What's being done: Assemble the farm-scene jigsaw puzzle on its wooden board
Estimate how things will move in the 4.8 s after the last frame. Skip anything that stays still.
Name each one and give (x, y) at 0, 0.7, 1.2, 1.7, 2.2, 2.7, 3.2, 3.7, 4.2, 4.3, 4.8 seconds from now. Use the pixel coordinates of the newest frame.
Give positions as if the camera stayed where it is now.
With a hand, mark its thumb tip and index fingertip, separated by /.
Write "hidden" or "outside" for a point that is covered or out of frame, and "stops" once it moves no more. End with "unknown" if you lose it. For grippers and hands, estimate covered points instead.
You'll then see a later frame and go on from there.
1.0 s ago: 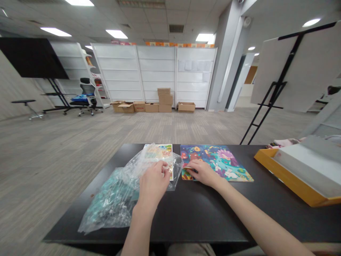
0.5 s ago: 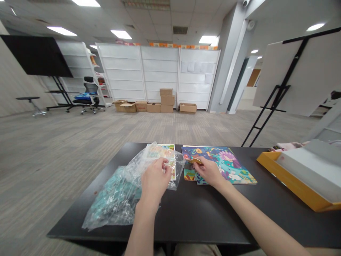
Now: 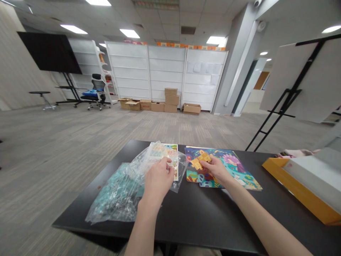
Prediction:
clear plastic bag: (159, 161) (163, 169) (165, 170) (165, 170) (165, 171) (164, 171) (164, 171) (167, 169) (165, 171) (166, 171) (171, 164)
yellow-backed puzzle chunk: (200, 160) (182, 171) (182, 171) (182, 171) (182, 171) (182, 171) hidden hidden hidden hidden hidden
yellow-backed puzzle chunk: hidden hidden (204, 178) (202, 172) (202, 171) (206, 166) (198, 169) (186, 170) hidden hidden hidden
left hand: (169, 169)/(171, 164) (173, 167)/(176, 163) (172, 167)/(176, 161) (173, 167)/(176, 163) (173, 168)/(176, 164) (171, 168)/(174, 165) (178, 168)/(180, 164) (179, 167)/(182, 163) (177, 166)/(180, 162) (177, 166)/(181, 162) (180, 159)/(182, 157)
right hand: (198, 161)/(200, 161) (192, 174)/(187, 167) (203, 184)/(198, 172) (200, 175)/(198, 173) (200, 175)/(197, 170) (203, 166)/(205, 171) (196, 165)/(198, 171) (190, 173)/(186, 168) (215, 188)/(209, 175) (215, 187)/(211, 177) (215, 177)/(210, 174)

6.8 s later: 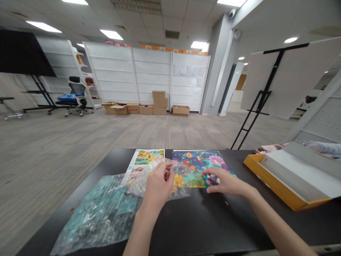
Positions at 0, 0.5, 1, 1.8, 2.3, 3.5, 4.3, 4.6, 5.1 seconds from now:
yellow-backed puzzle chunk: (211, 181) (209, 176) (207, 171) (207, 172) (209, 170) hidden hidden hidden hidden
yellow-backed puzzle chunk: hidden hidden hidden hidden hidden (223, 182) (218, 180) (219, 177) (200, 188)
right hand: (206, 190)/(201, 175) (210, 179)/(207, 177) (210, 172)/(203, 168) (211, 170)/(208, 166) (214, 164)/(212, 163) (221, 187)/(218, 176) (222, 182)/(220, 181) (217, 170)/(222, 176) (196, 179)/(205, 187)

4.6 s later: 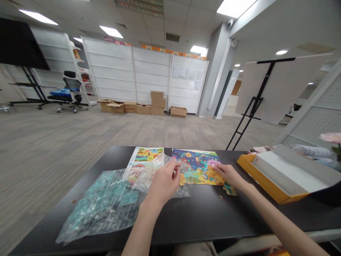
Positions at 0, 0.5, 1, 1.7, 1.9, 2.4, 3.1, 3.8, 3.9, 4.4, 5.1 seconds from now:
yellow-backed puzzle chunk: (215, 174) (197, 183) (185, 180) hidden hidden hidden hidden hidden hidden hidden hidden
yellow-backed puzzle chunk: hidden hidden hidden (225, 181) (226, 180) (225, 176) (225, 178) (182, 178) hidden hidden hidden
right hand: (213, 167)/(217, 173) (194, 175)/(202, 182) (192, 179)/(189, 178) (229, 187)/(225, 181) (230, 186)/(225, 181) (227, 184)/(222, 178) (228, 173)/(225, 173) (171, 181)/(172, 179) (170, 185)/(166, 180) (205, 181)/(205, 176) (212, 178)/(210, 178)

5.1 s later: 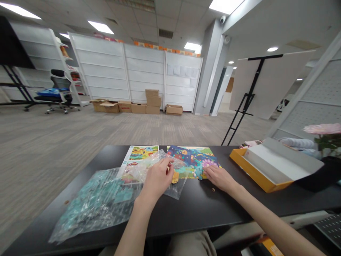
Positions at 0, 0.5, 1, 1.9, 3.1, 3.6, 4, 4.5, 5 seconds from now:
dark blue jigsaw puzzle: (192, 159) (192, 159) (192, 159) (192, 159) (192, 160) (191, 160) (183, 158) stops
yellow-backed puzzle chunk: (206, 173) (180, 177) hidden hidden hidden hidden hidden hidden hidden
yellow-backed puzzle chunk: hidden hidden hidden hidden (209, 174) (209, 172) (208, 172) (205, 169) (206, 174)
right hand: (205, 172)/(203, 172) (179, 169)/(183, 178) (196, 179)/(195, 169) (172, 171)/(169, 168) (208, 183)/(211, 178) (209, 179)/(209, 176) (215, 175)/(213, 175) (210, 163)/(212, 171) (208, 168)/(209, 174)

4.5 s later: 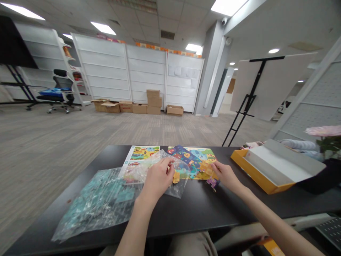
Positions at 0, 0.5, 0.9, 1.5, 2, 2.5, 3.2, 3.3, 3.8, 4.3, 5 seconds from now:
yellow-backed puzzle chunk: (207, 169) (208, 175) (206, 177) (204, 179) (204, 179) (209, 169) (177, 181) hidden hidden hidden hidden
right hand: (212, 164)/(213, 171) (209, 169)/(211, 175) (209, 169)/(205, 172) (202, 176)/(204, 178) (202, 177)/(205, 181) (210, 161)/(213, 166) (168, 172)/(174, 178) (165, 167)/(167, 170) (202, 170)/(203, 170) (211, 166)/(211, 168) (204, 170)/(206, 172)

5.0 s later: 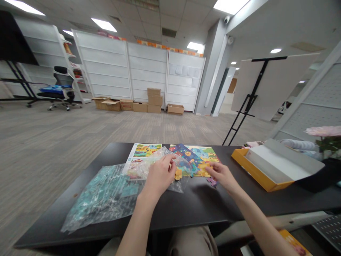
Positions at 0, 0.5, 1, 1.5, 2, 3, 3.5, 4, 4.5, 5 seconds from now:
yellow-backed puzzle chunk: (206, 168) (180, 173) hidden hidden hidden hidden hidden hidden hidden hidden
purple puzzle piece: (212, 181) (212, 181) (212, 181) (212, 181) (204, 174) (214, 167) (177, 178) hidden hidden hidden
left hand: (173, 163)/(176, 160) (173, 163)/(176, 159) (173, 163)/(177, 160) (174, 163)/(177, 160) (174, 163)/(177, 160) (173, 162)/(177, 160) (173, 163)/(177, 160) (168, 160)/(172, 157) (177, 170)/(178, 169) (176, 170)/(176, 172)
right hand: (206, 167)/(207, 169) (183, 171)/(180, 168) (209, 173)/(208, 166) (179, 181)/(178, 173) (198, 174)/(194, 173) (216, 171)/(215, 173) (174, 168)/(173, 174) (171, 170)/(168, 173) (190, 165)/(188, 160) (191, 171)/(191, 158)

